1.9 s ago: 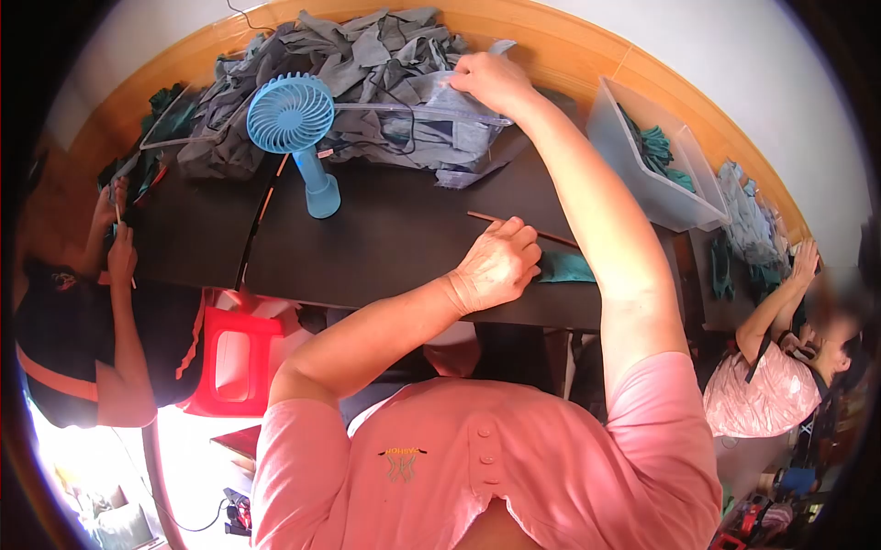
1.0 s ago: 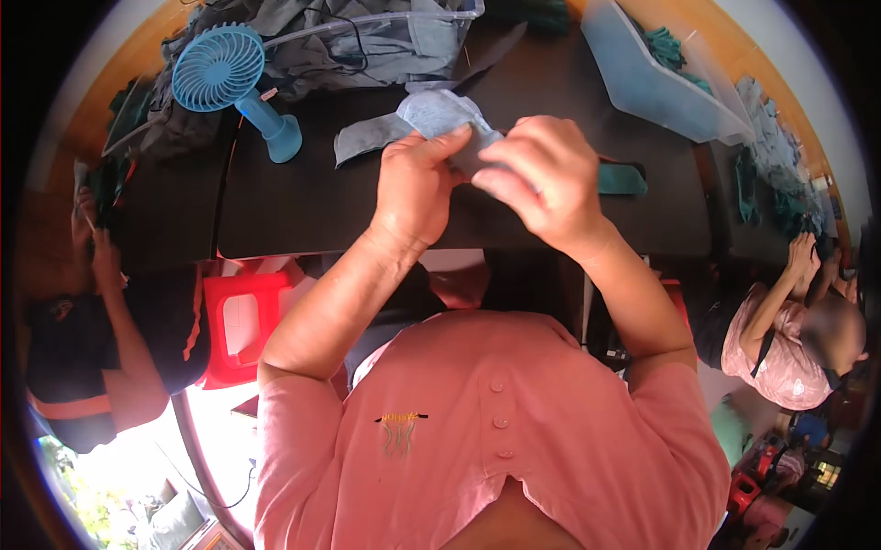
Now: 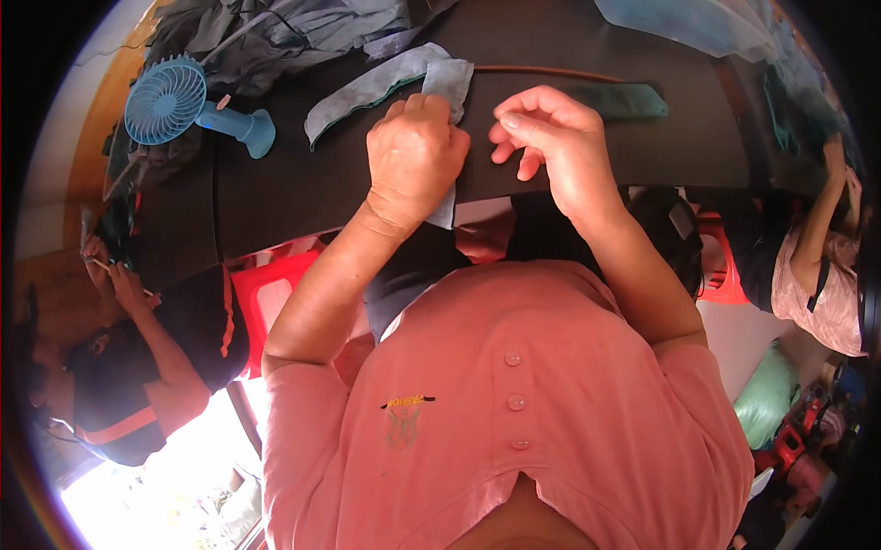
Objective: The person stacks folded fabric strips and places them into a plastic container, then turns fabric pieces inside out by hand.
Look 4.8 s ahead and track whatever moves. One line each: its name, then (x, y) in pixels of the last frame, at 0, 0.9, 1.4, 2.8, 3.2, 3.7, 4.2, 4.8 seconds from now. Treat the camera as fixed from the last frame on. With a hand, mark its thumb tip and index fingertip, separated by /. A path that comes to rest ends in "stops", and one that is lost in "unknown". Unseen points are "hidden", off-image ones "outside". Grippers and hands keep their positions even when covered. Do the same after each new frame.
grey and green fabric strip: (445, 137) (463, 168) (492, 138) (499, 164) (504, 168) (511, 171) (523, 181) (503, 171)
left hand: (454, 125)/(440, 123) (461, 148)/(463, 146) (490, 145)/(478, 146) (495, 158)/(495, 159) (497, 165)/(494, 173) (501, 163)/(508, 159) (508, 181)/(517, 177) (496, 166)/(504, 173)
right hand: (507, 116)/(500, 114) (479, 122)/(482, 89) (498, 119)/(510, 87) (515, 135)/(522, 106) (521, 144)/(531, 115) (527, 157)/(516, 125) (533, 160)/(538, 113) (512, 183)/(526, 141)

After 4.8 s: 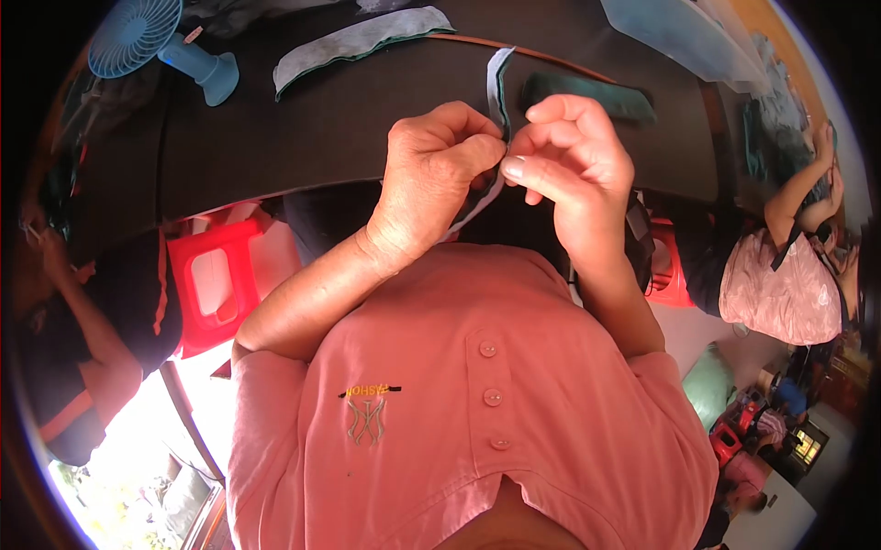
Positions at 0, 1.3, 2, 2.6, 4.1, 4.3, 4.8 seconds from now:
grey and green fabric strip: (502, 144) (520, 160) (533, 149) (547, 140) (505, 120) (514, 120) (516, 139)
left hand: (495, 139)/(500, 147) (512, 162)/(508, 164) (511, 157)/(515, 150) (529, 154)/(534, 144) (483, 119)/(495, 124) (488, 125)/(518, 116) (496, 151)/(528, 132)
right hand: (513, 158)/(534, 118) (545, 163)/(561, 119) (539, 167)/(571, 134) (559, 169)/(588, 129) (491, 177)/(506, 175) (505, 177)/(520, 167) (529, 153)/(546, 150)

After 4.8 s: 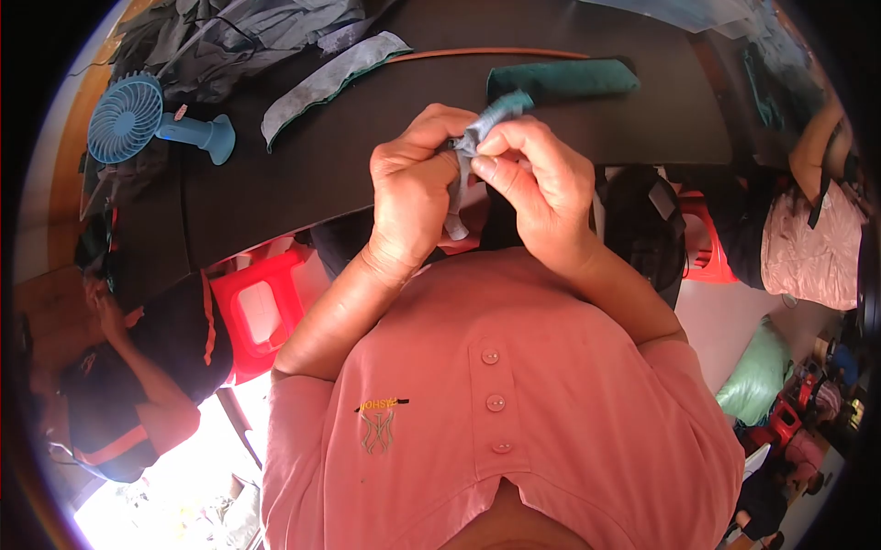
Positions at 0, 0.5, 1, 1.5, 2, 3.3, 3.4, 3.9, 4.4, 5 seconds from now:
grey and green fabric strip: (468, 147) (458, 167) (454, 167) (457, 163) (455, 166) (457, 163) (464, 160) (407, 147) (414, 157) (442, 171)
left hand: (456, 163)/(481, 137) (442, 162)/(481, 137) (443, 160)/(457, 142) (440, 160)/(471, 136) (441, 168)/(474, 145) (450, 167)/(465, 151) (455, 161)/(468, 146) (396, 156)/(399, 134) (409, 162)/(420, 132) (436, 168)/(451, 143)
right hand: (483, 158)/(495, 152) (466, 186)/(475, 174) (482, 168)/(487, 167) (780, 471)/(733, 417) (712, 439)/(690, 386) (436, 405)/(341, 311) (387, 471)/(294, 470) (418, 135)/(421, 113) (444, 152)/(442, 137) (475, 131)/(460, 120)

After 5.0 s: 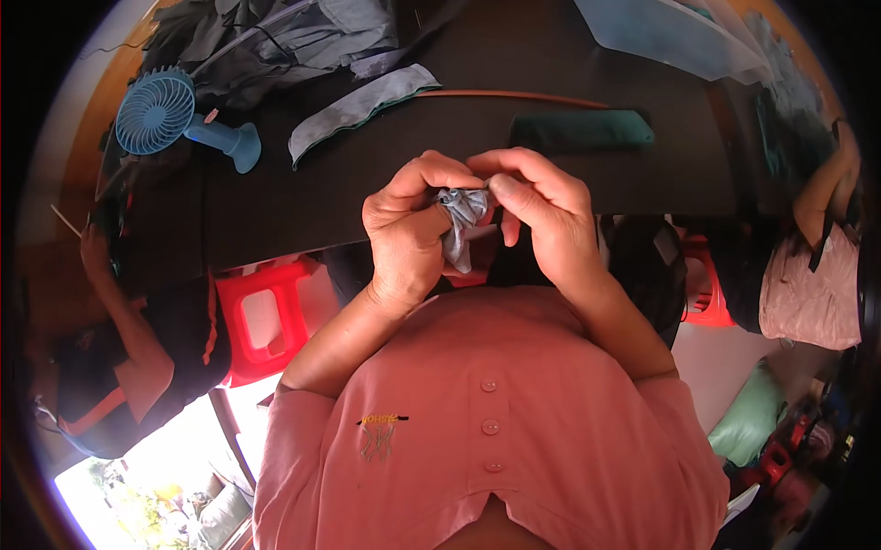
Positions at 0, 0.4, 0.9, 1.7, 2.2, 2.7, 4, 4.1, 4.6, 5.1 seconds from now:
grey and green fabric strip: (463, 213) (471, 216) (436, 188) (459, 209) (459, 262) (435, 214) (423, 237) (434, 245) (541, 222) (551, 236)
left hand: (456, 209)/(474, 188) (471, 210)/(486, 183) (427, 190)/(442, 169) (463, 212)/(469, 214) (463, 299)/(476, 303) (417, 214)/(421, 295) (444, 249)/(447, 296) (457, 265)/(454, 305) (427, 255)/(446, 229) (545, 246)/(547, 239)
right hand: (496, 178)/(483, 166) (500, 188)/(495, 185) (461, 221)/(462, 181) (438, 156)/(439, 159) (371, 184)/(381, 176) (495, 242)/(492, 218) (485, 260)/(502, 263) (468, 277)/(491, 277) (553, 265)/(583, 255) (564, 254)/(580, 250)

